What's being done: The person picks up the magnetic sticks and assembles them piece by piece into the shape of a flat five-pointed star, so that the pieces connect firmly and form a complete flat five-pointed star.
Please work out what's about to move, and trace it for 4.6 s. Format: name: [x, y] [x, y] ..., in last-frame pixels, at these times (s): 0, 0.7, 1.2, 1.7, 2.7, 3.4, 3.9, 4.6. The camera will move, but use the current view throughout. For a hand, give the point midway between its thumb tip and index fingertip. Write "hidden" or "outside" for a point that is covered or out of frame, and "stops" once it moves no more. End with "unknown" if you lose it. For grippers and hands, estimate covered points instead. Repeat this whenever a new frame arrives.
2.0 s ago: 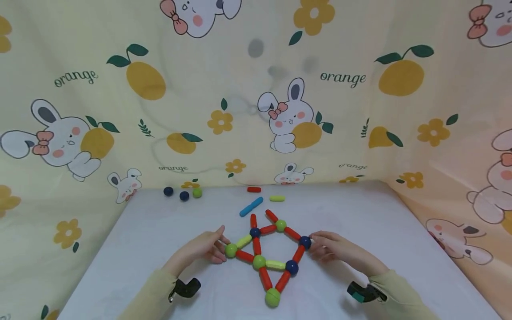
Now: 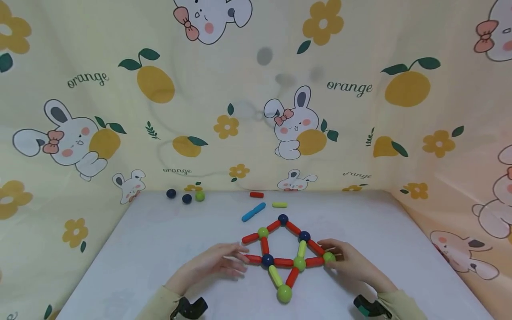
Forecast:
dark blue magnetic ball: [187, 198] [187, 198] [187, 198] [187, 196] [198, 207] [229, 237] [237, 243] [240, 246]
left hand: [249, 246] [186, 188] [188, 191] [194, 196] [204, 204] [236, 232] [244, 238] [244, 240]

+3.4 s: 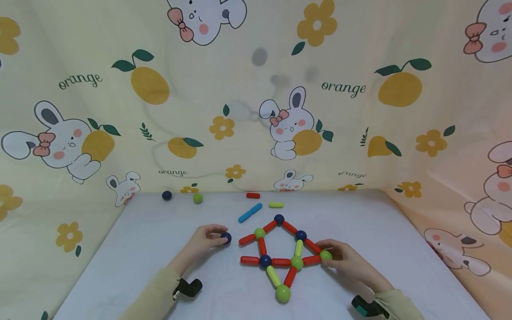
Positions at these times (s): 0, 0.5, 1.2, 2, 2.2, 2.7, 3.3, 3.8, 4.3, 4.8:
dark blue magnetic ball: [226, 238] [234, 244] [236, 247] stops
left hand: [232, 233] [241, 239] [241, 241] stops

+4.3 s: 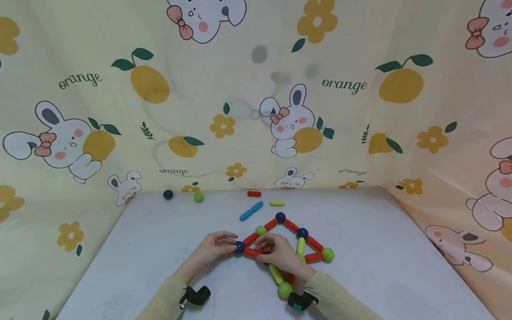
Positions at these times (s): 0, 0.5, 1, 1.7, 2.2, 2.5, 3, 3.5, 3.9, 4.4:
magnetic stick and ball star frame: [285, 252] [285, 252] [284, 252] [282, 254] [268, 259] [266, 259] [264, 260] [249, 261] stops
dark blue magnetic ball: [239, 247] [239, 249] [238, 249] [237, 244] [239, 224] [240, 223] [237, 225] [233, 220] stops
left hand: [241, 240] [243, 242] [241, 238] [252, 245] [245, 232] [241, 245] [234, 267] [215, 260] [212, 256] [211, 256]
right hand: [261, 249] [282, 234] [308, 217] [306, 226] [305, 250] [306, 234] [299, 233] [286, 231] [272, 208] [257, 209]

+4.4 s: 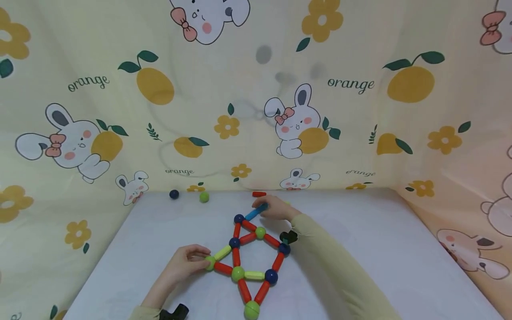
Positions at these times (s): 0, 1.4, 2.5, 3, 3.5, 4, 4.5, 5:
magnetic stick and ball star frame: [250, 261] [253, 260] [256, 250] stops
dark blue magnetic ball: [238, 219] [241, 219] [256, 210] stops
light blue magnetic stick: [251, 215] [274, 217] [290, 219] [287, 223] stops
light blue magnetic stick: [262, 208] [286, 220] [301, 221] [299, 226] [295, 219] [292, 218] [289, 217] [287, 216]
left hand: [215, 257] [219, 255] [223, 235] stops
right hand: [262, 210] [285, 217] [302, 220] [295, 215] [288, 222] [288, 222] [286, 222] [297, 211]

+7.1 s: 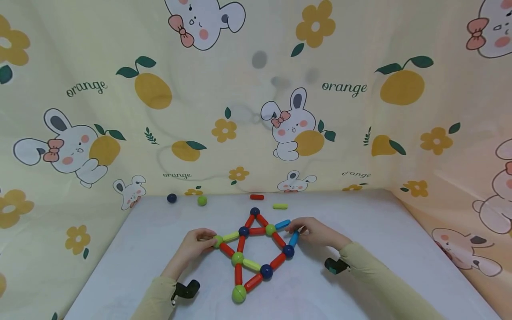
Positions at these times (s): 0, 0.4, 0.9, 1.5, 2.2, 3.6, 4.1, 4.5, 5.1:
magnetic stick and ball star frame: [254, 252] [255, 251] [255, 251] [254, 251] [258, 252] [263, 249] [264, 249] [272, 249] [283, 251]
dark blue magnetic ball: [254, 212] [254, 212] [254, 212] [254, 212] [233, 221] [228, 229] [227, 229] [229, 250] [253, 277]
light blue magnetic stick: [282, 224] [283, 225] [283, 226] [282, 226] [263, 216] [255, 215] [255, 214] [246, 222] [248, 241]
light blue magnetic stick: [294, 239] [294, 239] [294, 239] [294, 239] [280, 219] [272, 214] [271, 214] [259, 213] [254, 224]
left hand: [222, 238] [222, 237] [222, 238] [228, 230] [240, 246] [229, 223] [228, 216] [232, 242] [250, 262]
right hand: [295, 232] [296, 223] [296, 223] [300, 251] [294, 233] [300, 268] [299, 268] [319, 249] [327, 229]

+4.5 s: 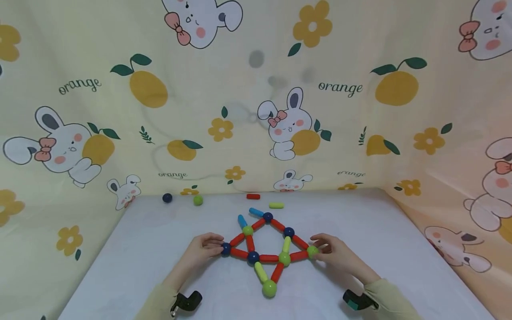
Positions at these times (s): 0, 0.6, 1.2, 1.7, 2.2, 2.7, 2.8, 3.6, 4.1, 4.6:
magnetic stick and ball star frame: [269, 248] [280, 250] stops
dark blue magnetic ball: [226, 250] [250, 276] stops
light blue magnetic stick: [242, 221] [245, 240] stops
light blue magnetic stick: [256, 212] [251, 223] stops
green magnetic ball: [198, 200] [198, 200] [198, 200] [198, 198] [203, 206] [220, 212] [227, 218] [239, 225] stops
left hand: [229, 242] [247, 262] [202, 201] [204, 199] [212, 205] [226, 210] [233, 215] [244, 224] [243, 229] [245, 229]
right hand: [315, 247] [322, 228] stops

